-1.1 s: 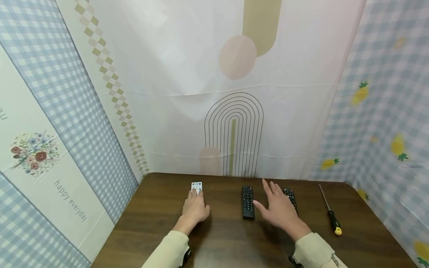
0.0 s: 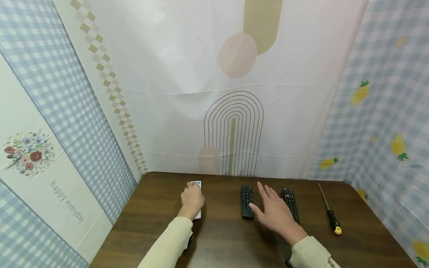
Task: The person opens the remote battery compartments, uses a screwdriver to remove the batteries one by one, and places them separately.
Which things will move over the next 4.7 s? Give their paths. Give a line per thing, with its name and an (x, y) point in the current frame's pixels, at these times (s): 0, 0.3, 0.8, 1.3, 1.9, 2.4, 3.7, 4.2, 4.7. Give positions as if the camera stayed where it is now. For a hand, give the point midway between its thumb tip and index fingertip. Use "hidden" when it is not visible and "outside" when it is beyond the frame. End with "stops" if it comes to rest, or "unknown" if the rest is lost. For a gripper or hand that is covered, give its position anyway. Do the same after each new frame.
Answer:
white remote control: (196, 199) (196, 199) (194, 199) (193, 195) (202, 205) (203, 208) (216, 208) stops
white battery cover: hidden hidden hidden hidden (201, 217) (204, 222) (218, 222) stops
left hand: (199, 191) (199, 191) (198, 192) (196, 189) (202, 195) (203, 197) (214, 197) stops
right hand: (256, 193) (254, 194) (257, 193) (261, 192) (261, 195) (263, 197) (222, 213) (221, 219) (221, 217)

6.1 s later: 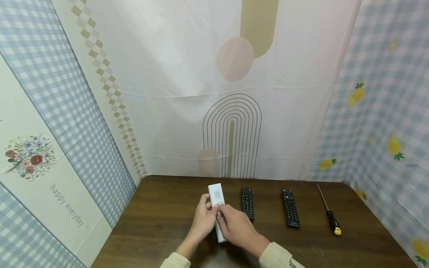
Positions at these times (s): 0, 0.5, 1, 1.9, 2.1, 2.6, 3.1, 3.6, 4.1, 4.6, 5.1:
white remote control: (219, 212) (218, 211) (220, 208) (219, 207) (219, 206) (218, 206) (217, 206) (217, 206) (207, 210) (202, 209) (198, 207)
white battery cover: (221, 226) (220, 224) (222, 221) (222, 220) (222, 220) (222, 220) (223, 219) (225, 216) (239, 216) (245, 215) (246, 216)
left hand: (218, 200) (217, 198) (218, 196) (218, 196) (218, 195) (217, 195) (217, 195) (214, 195) (206, 198) (202, 198) (198, 196)
right hand: (221, 216) (219, 212) (221, 209) (221, 208) (221, 208) (222, 211) (221, 214) (222, 212) (237, 208) (242, 208) (243, 209)

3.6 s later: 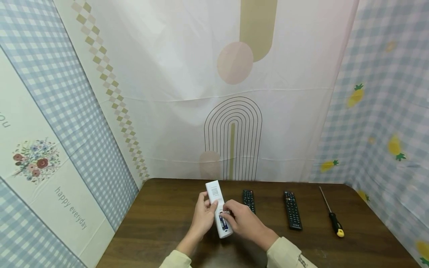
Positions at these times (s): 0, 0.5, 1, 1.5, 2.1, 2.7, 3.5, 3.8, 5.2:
white remote control: (219, 208) (209, 212) (204, 211) (200, 209) stops
white battery cover: (227, 218) (241, 217) (247, 217) stops
left hand: (216, 197) (208, 200) (204, 200) (200, 198) (198, 195) (199, 198) (197, 199) (197, 200) (189, 199)
right hand: (224, 214) (239, 210) (244, 210) (244, 211) (244, 211) (244, 212) stops

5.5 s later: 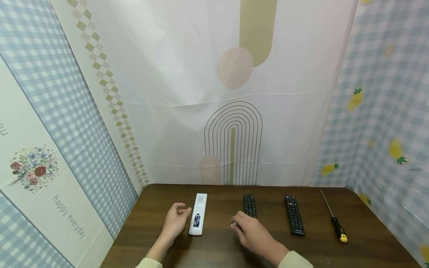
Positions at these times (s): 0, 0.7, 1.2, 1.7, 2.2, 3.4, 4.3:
white battery cover: (235, 226) (219, 239) (217, 232) (216, 226) stops
right hand: (232, 226) (219, 243) (217, 242) (217, 234) (216, 232) (215, 232) (263, 222)

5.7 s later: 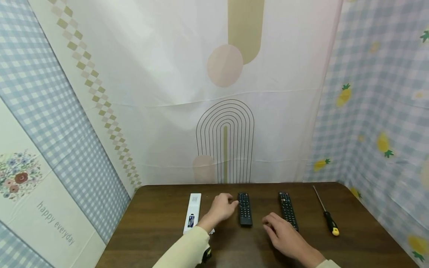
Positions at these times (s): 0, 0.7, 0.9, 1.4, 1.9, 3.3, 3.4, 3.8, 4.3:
shorter black remote control: (245, 208) (247, 210) (246, 210) hidden hidden (222, 210) (219, 211) stops
left hand: (237, 199) (250, 205) (250, 206) (252, 205) (251, 206) (227, 205) (224, 206) stops

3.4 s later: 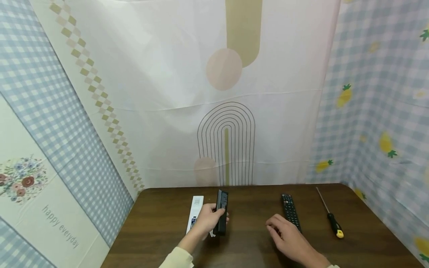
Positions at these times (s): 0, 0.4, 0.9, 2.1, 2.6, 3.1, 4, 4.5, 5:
shorter black remote control: (221, 213) (219, 211) (220, 213) (236, 216) (238, 216) (235, 212) (237, 212) stops
left hand: (226, 208) (225, 206) (225, 207) (240, 210) (242, 210) (239, 204) (242, 205) stops
right hand: (266, 227) (264, 227) (263, 230) (238, 219) (239, 218) (237, 214) (239, 212) (241, 210) (243, 209)

